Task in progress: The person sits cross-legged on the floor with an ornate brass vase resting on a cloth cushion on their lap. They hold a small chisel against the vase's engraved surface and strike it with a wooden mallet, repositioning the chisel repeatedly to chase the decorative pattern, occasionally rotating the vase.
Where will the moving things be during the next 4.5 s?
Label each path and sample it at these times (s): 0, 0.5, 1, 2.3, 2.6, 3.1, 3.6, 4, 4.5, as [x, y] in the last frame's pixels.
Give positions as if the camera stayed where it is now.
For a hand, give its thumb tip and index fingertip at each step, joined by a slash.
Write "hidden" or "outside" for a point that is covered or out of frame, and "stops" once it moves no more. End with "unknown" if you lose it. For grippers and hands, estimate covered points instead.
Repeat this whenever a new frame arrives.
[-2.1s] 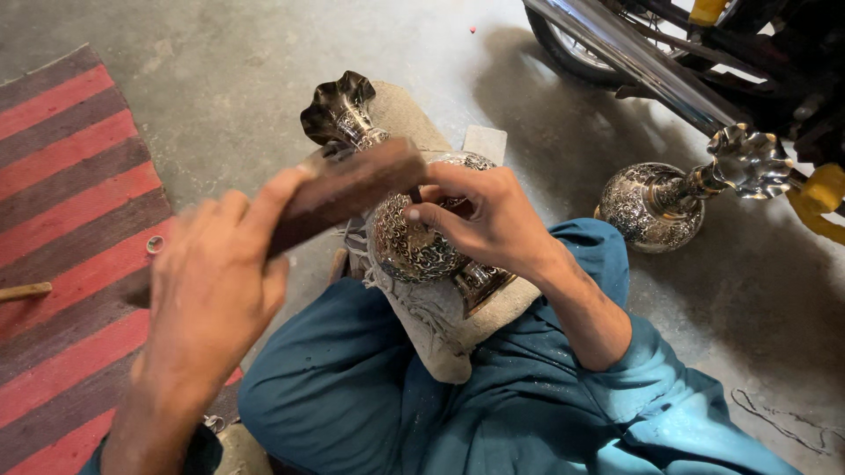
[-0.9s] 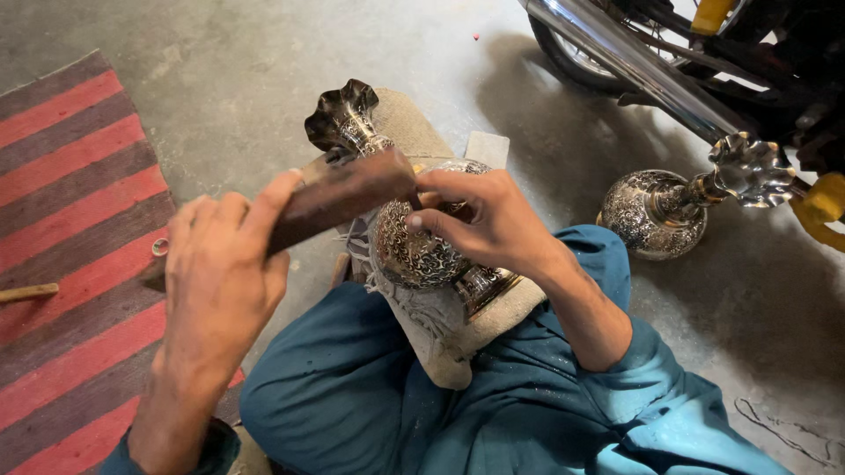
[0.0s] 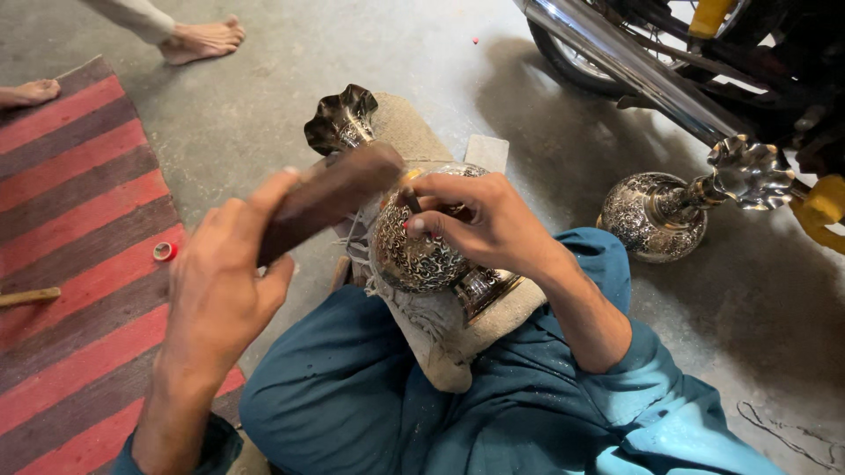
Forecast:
dark wooden mallet stick: [291, 222] [300, 226] [323, 298] [269, 224] [262, 220] [372, 360] [413, 366] [492, 378] [492, 378]
small metal chisel: [415, 206] [416, 206] [416, 199] [408, 201] [411, 198] [567, 157] [535, 196] [548, 210] [521, 196]
ornate engraved brass vase: [417, 234] [417, 234] [417, 234] [417, 234] [417, 234] [417, 234] [417, 234] [425, 223] [433, 220]
left hand: [290, 257]/[283, 171] [293, 253]/[275, 170] [375, 299]/[354, 284] [276, 259]/[288, 172] [253, 248]/[267, 173] [386, 398]/[361, 357] [468, 334]/[449, 304] [512, 285]/[523, 260] [492, 304]/[505, 283]
right hand: [416, 224]/[402, 191] [419, 226]/[405, 197] [414, 217]/[408, 192] [405, 217]/[400, 188] [411, 217]/[400, 186] [567, 153]/[564, 142] [540, 191]/[535, 180] [549, 211]/[544, 194] [519, 208]/[514, 190]

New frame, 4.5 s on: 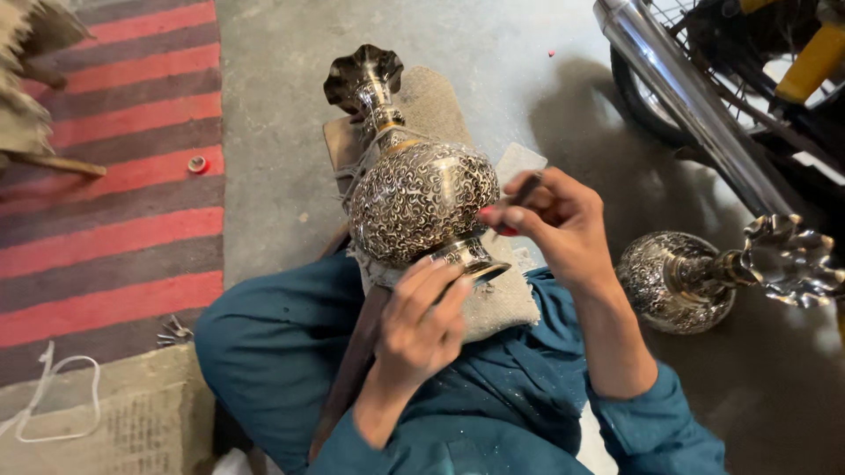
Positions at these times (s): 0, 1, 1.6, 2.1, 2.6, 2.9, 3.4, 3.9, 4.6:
dark wooden mallet stick: [350, 367] [282, 305] [222, 277] [208, 255] [196, 259] [227, 263] [232, 251] [203, 242] [260, 283]
small metal chisel: [515, 201] [412, 193] [411, 190] [406, 192] [404, 190] [408, 190] [403, 189] [402, 190] [430, 170]
ornate engraved brass vase: [420, 198] [403, 201] stops
left hand: [447, 299]/[462, 278] [326, 324]/[285, 261] [275, 268]/[273, 172] [254, 249]/[265, 173] [270, 248]/[233, 161] [271, 261]/[262, 177] [262, 240]/[265, 172] [264, 246]/[238, 166] [315, 299]/[286, 276]
right hand: [509, 212]/[510, 193] [407, 209]/[401, 176] [405, 211]/[396, 178] [401, 210]/[393, 178] [402, 209]/[392, 173] [405, 208]/[393, 174] [405, 208]/[391, 172] [399, 208]/[387, 171] [426, 190]/[416, 171]

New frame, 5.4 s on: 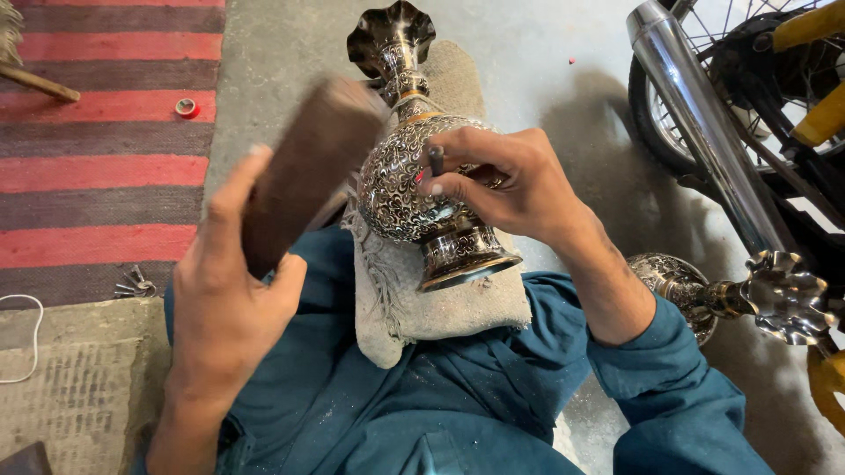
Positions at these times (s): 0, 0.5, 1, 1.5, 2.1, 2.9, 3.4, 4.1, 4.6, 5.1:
dark wooden mallet stick: [288, 198] [315, 184] [311, 196] [296, 171] [271, 178] [300, 182] [299, 185] [302, 213] [236, 216] [302, 300]
small metal chisel: [437, 166] [438, 166] [436, 171] [429, 170] [424, 169] [419, 170] [419, 167] [431, 169] [406, 183] [541, 125]
left hand: [292, 250]/[257, 153] [301, 244]/[288, 138] [296, 234]/[287, 140] [292, 230]/[285, 134] [292, 211]/[266, 126] [283, 217]/[257, 142] [271, 214]/[265, 135] [312, 258]/[281, 184] [274, 233]/[238, 179] [325, 327]/[298, 285]
right hand: [436, 182]/[429, 145] [439, 185]/[431, 146] [434, 190]/[420, 157] [432, 189]/[417, 153] [429, 193]/[413, 161] [429, 186]/[409, 149] [425, 186]/[405, 164] [430, 184]/[421, 146] [415, 203]/[401, 168] [525, 138]/[528, 111]

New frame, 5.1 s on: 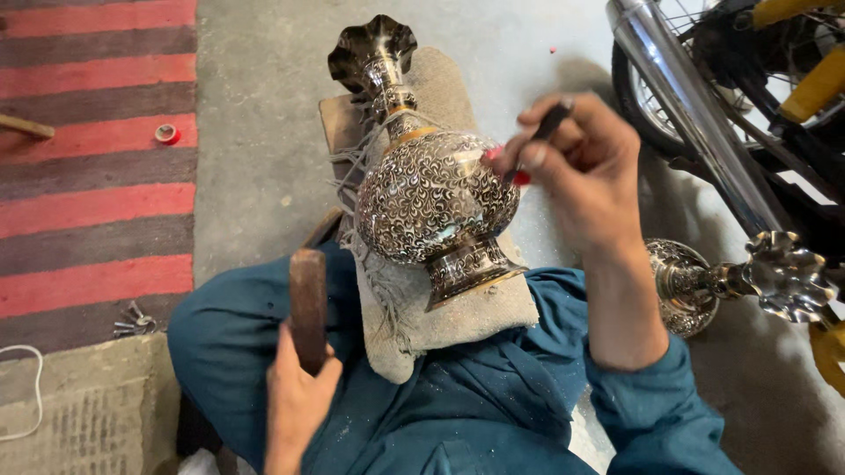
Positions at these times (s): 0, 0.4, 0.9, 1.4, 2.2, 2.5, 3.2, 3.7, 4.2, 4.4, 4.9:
dark wooden mallet stick: [308, 323] [315, 314] [286, 287] [274, 228] [291, 207] [267, 193] [265, 192] [274, 201] [255, 176] [269, 173] [280, 192]
small metal chisel: [539, 137] [467, 198] [419, 195] [416, 194] [414, 199] [409, 194] stops
left hand: [334, 348]/[302, 309] [340, 346]/[312, 314] [326, 322]/[296, 294] [274, 269]/[243, 192] [268, 237]/[265, 150] [270, 236]/[261, 153] [268, 242]/[231, 143] [255, 233]/[237, 142] [269, 234]/[240, 145] [265, 233]/[260, 138] [258, 215]/[255, 134]
right hand: [523, 152]/[523, 124] [457, 209]/[453, 184] [415, 214]/[404, 182] [411, 217]/[401, 171] [411, 217]/[396, 186] [410, 217]/[395, 184] [411, 211]/[403, 170] [408, 212]/[395, 184] [411, 213]/[403, 171] [413, 211]/[405, 172] [413, 211]/[405, 183]

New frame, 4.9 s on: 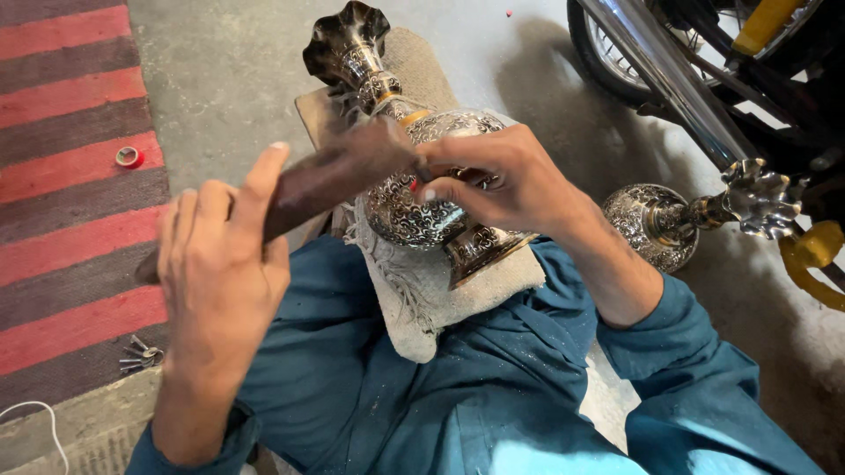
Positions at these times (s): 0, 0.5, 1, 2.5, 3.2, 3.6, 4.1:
dark wooden mallet stick: [293, 198] [301, 264] [295, 203] [316, 186] [311, 194] [307, 260] [291, 234]
small metal chisel: [425, 174] [426, 158] [421, 166] [412, 167] [404, 165] [420, 163] [426, 167]
left hand: [272, 224]/[263, 143] [367, 276]/[335, 244] [308, 256]/[264, 177] [300, 227]/[276, 138] [291, 232]/[275, 156] [372, 272]/[348, 247] [327, 275]/[289, 227]
right hand: [427, 195]/[415, 169] [428, 182]/[415, 148] [429, 185]/[411, 158] [428, 192]/[397, 162] [426, 191]/[399, 166] [428, 189]/[414, 160] [424, 188]/[409, 159]

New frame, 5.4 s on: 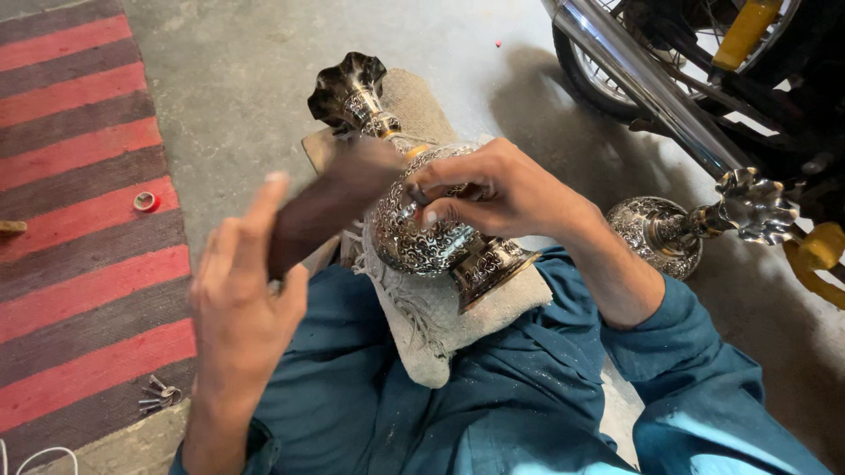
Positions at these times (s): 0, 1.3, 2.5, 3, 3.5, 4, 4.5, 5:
dark wooden mallet stick: [304, 224] [304, 220] [303, 226] [328, 290] [303, 259] [320, 217] [295, 202] [268, 264]
small metal chisel: [420, 197] [414, 199] [409, 199] [438, 176] [410, 189] [412, 194] [410, 190] [421, 166]
left hand: [294, 258]/[284, 174] [298, 268]/[285, 186] [291, 268]/[268, 177] [392, 300]/[367, 274] [343, 303]/[306, 260] [299, 256]/[293, 185] [305, 258]/[269, 177] [349, 283]/[331, 262]
right hand: [431, 215]/[410, 200] [420, 220]/[403, 190] [423, 223]/[409, 196] [441, 203]/[423, 173] [417, 209]/[399, 181] [419, 211]/[404, 190] [420, 212]/[403, 187] [423, 186]/[405, 166]

